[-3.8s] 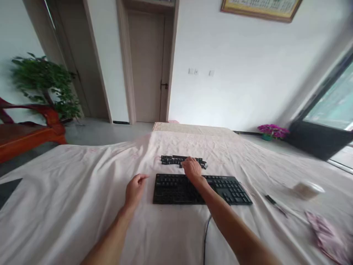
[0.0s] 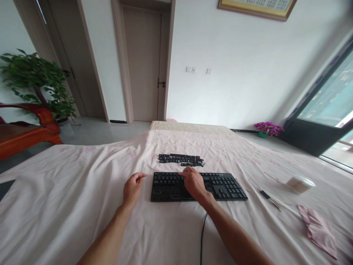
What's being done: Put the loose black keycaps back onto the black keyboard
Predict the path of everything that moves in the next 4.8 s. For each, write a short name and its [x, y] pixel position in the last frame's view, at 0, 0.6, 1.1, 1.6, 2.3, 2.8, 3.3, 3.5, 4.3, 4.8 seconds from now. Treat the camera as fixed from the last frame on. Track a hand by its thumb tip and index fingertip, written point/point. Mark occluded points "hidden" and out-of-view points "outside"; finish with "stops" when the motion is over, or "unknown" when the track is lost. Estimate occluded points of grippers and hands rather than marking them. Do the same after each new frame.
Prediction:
black keycap: [182, 164] [181, 164] [181, 171] [182, 179] [181, 180] [181, 180] hidden hidden hidden hidden
black keycap: hidden hidden hidden [185, 164] [185, 164] [185, 164] [185, 164] [185, 164] [185, 164] [187, 174]
right hand: [185, 174]/[179, 175] [182, 162]/[182, 165] [181, 169]/[181, 170] [183, 177]/[182, 177] [182, 183]/[181, 184] [183, 183]/[182, 185] [187, 188]/[180, 182] [186, 184]/[181, 183] [186, 163]/[185, 165] [188, 173]/[188, 174]

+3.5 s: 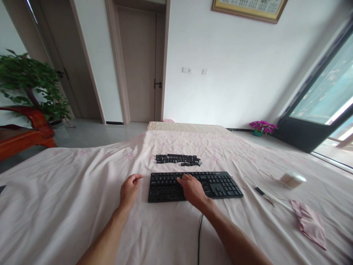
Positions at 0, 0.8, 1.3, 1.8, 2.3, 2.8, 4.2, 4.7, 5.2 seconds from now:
black keycap: [183, 164] [182, 164] [184, 174] [184, 178] [183, 181] [183, 180] hidden hidden hidden
black keycap: hidden hidden hidden [185, 164] [185, 164] [185, 164] [182, 165] [181, 168] [187, 175]
right hand: [184, 183]/[178, 183] [183, 163]/[182, 165] [185, 172]/[185, 174] [184, 178]/[183, 177] [183, 181]/[183, 183] [186, 184]/[183, 184] [183, 164]/[182, 165] [182, 169]/[180, 167] [189, 174]/[187, 172]

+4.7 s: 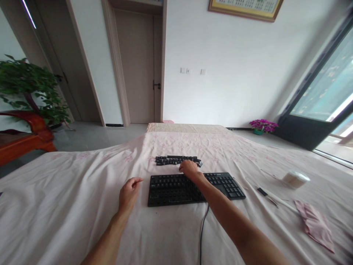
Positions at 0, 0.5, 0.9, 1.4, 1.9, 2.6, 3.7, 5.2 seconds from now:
black keycap: [180, 170] [187, 177] [187, 183] [186, 183] [187, 183] hidden hidden hidden
left hand: [139, 183]/[142, 180] [139, 183]/[142, 180] [139, 184]/[141, 181] [139, 183]/[142, 181] [139, 183]/[141, 181] [139, 183]/[141, 181] [140, 184]/[142, 181] [177, 194]/[176, 177]
right hand: [182, 171]/[180, 169] [189, 176]/[187, 174] [189, 183]/[187, 184] [187, 185]/[189, 188] [187, 185]/[189, 189] [190, 188]/[185, 185] [196, 190]/[187, 184] [197, 190]/[187, 182]

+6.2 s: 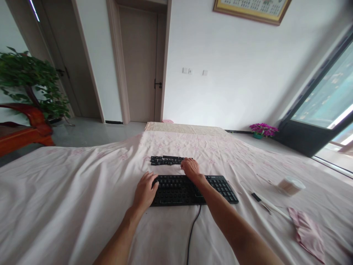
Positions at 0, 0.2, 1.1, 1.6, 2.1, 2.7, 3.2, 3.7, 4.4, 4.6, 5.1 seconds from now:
black keycap: [182, 167] [180, 170] [185, 182] [183, 184] [183, 185] hidden hidden hidden hidden hidden hidden
black keycap: hidden hidden [186, 167] [186, 167] [186, 167] [186, 167] [186, 167] [182, 171] [185, 174] [187, 182] [187, 183]
right hand: [182, 168]/[182, 168] [180, 170]/[179, 169] [187, 182]/[184, 180] [184, 186]/[183, 186] [184, 185]/[184, 190] [191, 182]/[182, 182] [187, 166]/[186, 168] [184, 170]/[183, 170] [186, 172]/[184, 173] [189, 181]/[187, 181] [188, 186]/[187, 187]

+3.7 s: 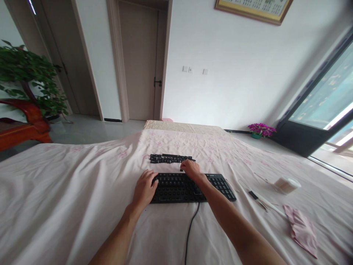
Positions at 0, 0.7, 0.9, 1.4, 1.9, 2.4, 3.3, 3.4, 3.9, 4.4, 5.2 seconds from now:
black keycap: [181, 169] [185, 172] [187, 180] [186, 181] [187, 183] hidden hidden hidden hidden hidden hidden
black keycap: hidden hidden [189, 165] [189, 165] [189, 165] [189, 165] [188, 165] [188, 165] [186, 168] [190, 174] [190, 183]
right hand: [183, 168]/[182, 168] [186, 170]/[184, 171] [189, 179]/[186, 179] [188, 183]/[186, 185] [186, 184]/[186, 186] [189, 187]/[186, 189] [189, 164]/[188, 166] [188, 165]/[187, 166] [187, 169]/[185, 168] [191, 173]/[188, 173] [191, 184]/[191, 186]

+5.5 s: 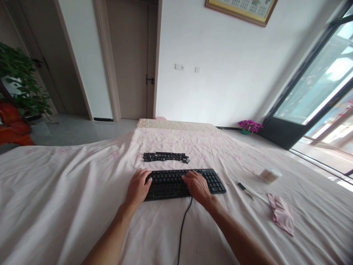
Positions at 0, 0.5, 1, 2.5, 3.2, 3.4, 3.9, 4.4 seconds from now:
black keycap: [184, 161] [184, 161] [184, 161] [187, 176] hidden hidden hidden hidden
right hand: [186, 179]/[184, 182] [190, 175]/[184, 175] [184, 160]/[184, 162] [188, 178]/[186, 179] [193, 184]/[186, 178] [193, 184]/[186, 179] [190, 162]/[191, 159] [187, 161]/[189, 159]

